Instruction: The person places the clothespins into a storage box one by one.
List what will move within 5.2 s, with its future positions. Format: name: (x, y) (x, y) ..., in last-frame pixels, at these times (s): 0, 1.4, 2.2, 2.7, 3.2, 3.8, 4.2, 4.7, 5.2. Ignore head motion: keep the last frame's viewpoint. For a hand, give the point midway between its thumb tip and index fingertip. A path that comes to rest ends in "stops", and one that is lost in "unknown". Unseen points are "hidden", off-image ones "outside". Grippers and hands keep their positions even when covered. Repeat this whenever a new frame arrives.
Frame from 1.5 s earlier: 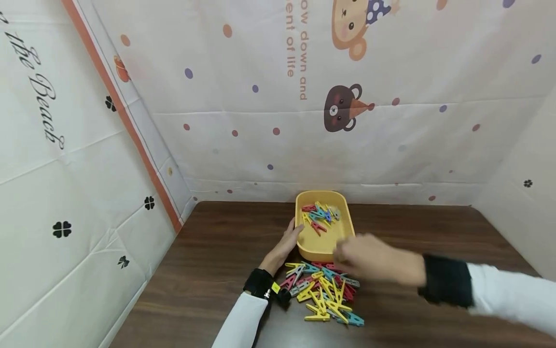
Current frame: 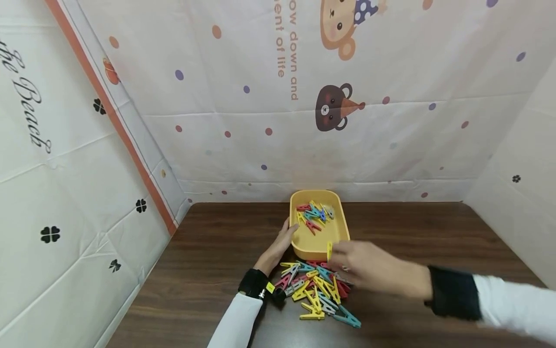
yellow clothespin: (329, 251) (314, 205) stops
teal clothespin: (349, 318) hidden hidden (327, 179) (328, 192) (328, 209) stops
gray clothespin: hidden hidden hidden hidden hidden hidden hidden (344, 280) (363, 294)

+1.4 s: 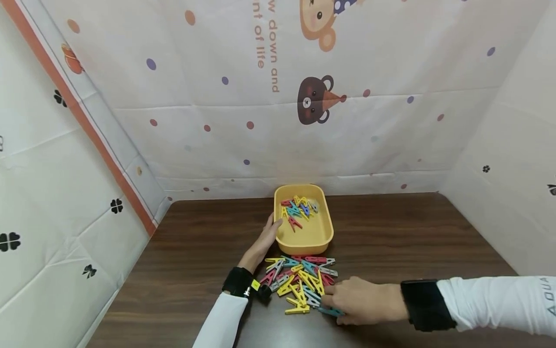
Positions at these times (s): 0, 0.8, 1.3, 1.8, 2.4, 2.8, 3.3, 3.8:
teal clothespin: hidden hidden (310, 174) (311, 187) (312, 203) stops
gray clothespin: hidden hidden hidden hidden hidden hidden (328, 274) (346, 287)

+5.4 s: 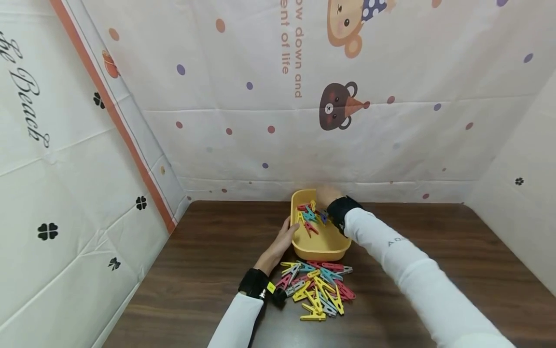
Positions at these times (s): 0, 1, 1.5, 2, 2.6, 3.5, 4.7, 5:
red clothespin: (345, 291) (345, 290) (356, 297) (339, 242) (323, 189) (325, 207) stops
pink clothespin: (332, 267) (332, 267) (332, 267) (332, 267) (332, 267) (332, 267) (332, 266) (339, 277)
right hand: (323, 205) (348, 297) (357, 309) unknown

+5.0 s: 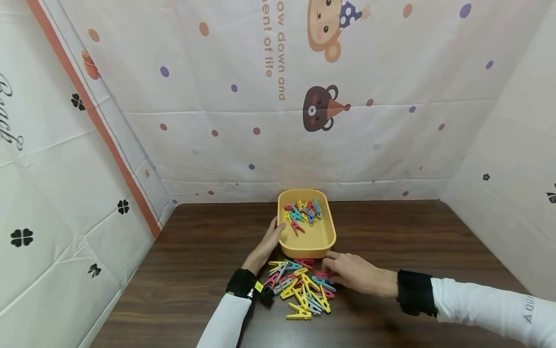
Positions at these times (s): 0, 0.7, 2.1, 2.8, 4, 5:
pink clothespin: (325, 274) (298, 180) (303, 203) (303, 203) hidden hidden
gray clothespin: (332, 267) (332, 267) (332, 270) (354, 277) hidden hidden
right hand: (329, 282) (307, 189) (337, 280) (359, 283) (298, 211) (334, 287)

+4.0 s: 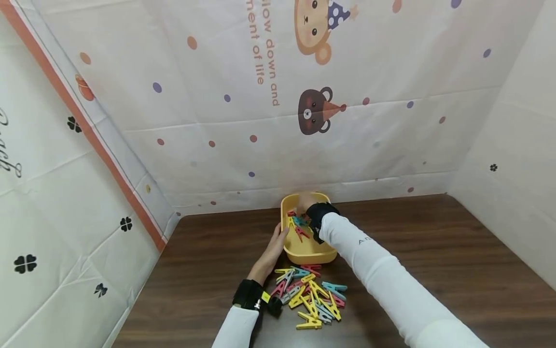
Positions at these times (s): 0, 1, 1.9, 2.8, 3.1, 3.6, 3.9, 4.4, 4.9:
teal clothespin: (335, 289) (335, 289) (353, 286) (312, 217) (313, 237) stops
right hand: (301, 215) (340, 293) (358, 286) (321, 210) (318, 220) (315, 219) (321, 229) (332, 323) (340, 326)

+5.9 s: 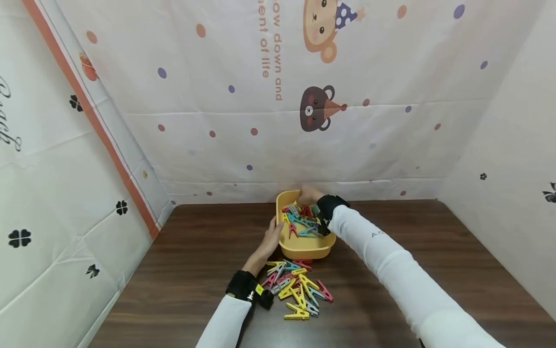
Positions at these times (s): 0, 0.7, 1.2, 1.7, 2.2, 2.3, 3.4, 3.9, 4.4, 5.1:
pink clothespin: (270, 280) (270, 280) (270, 280) (270, 280) (271, 280) (272, 279) (274, 181) hidden hidden hidden
left hand: (280, 218) (281, 218) (282, 219) (278, 226) (277, 285) (278, 285) (281, 192) (303, 217) (283, 218) (296, 312)

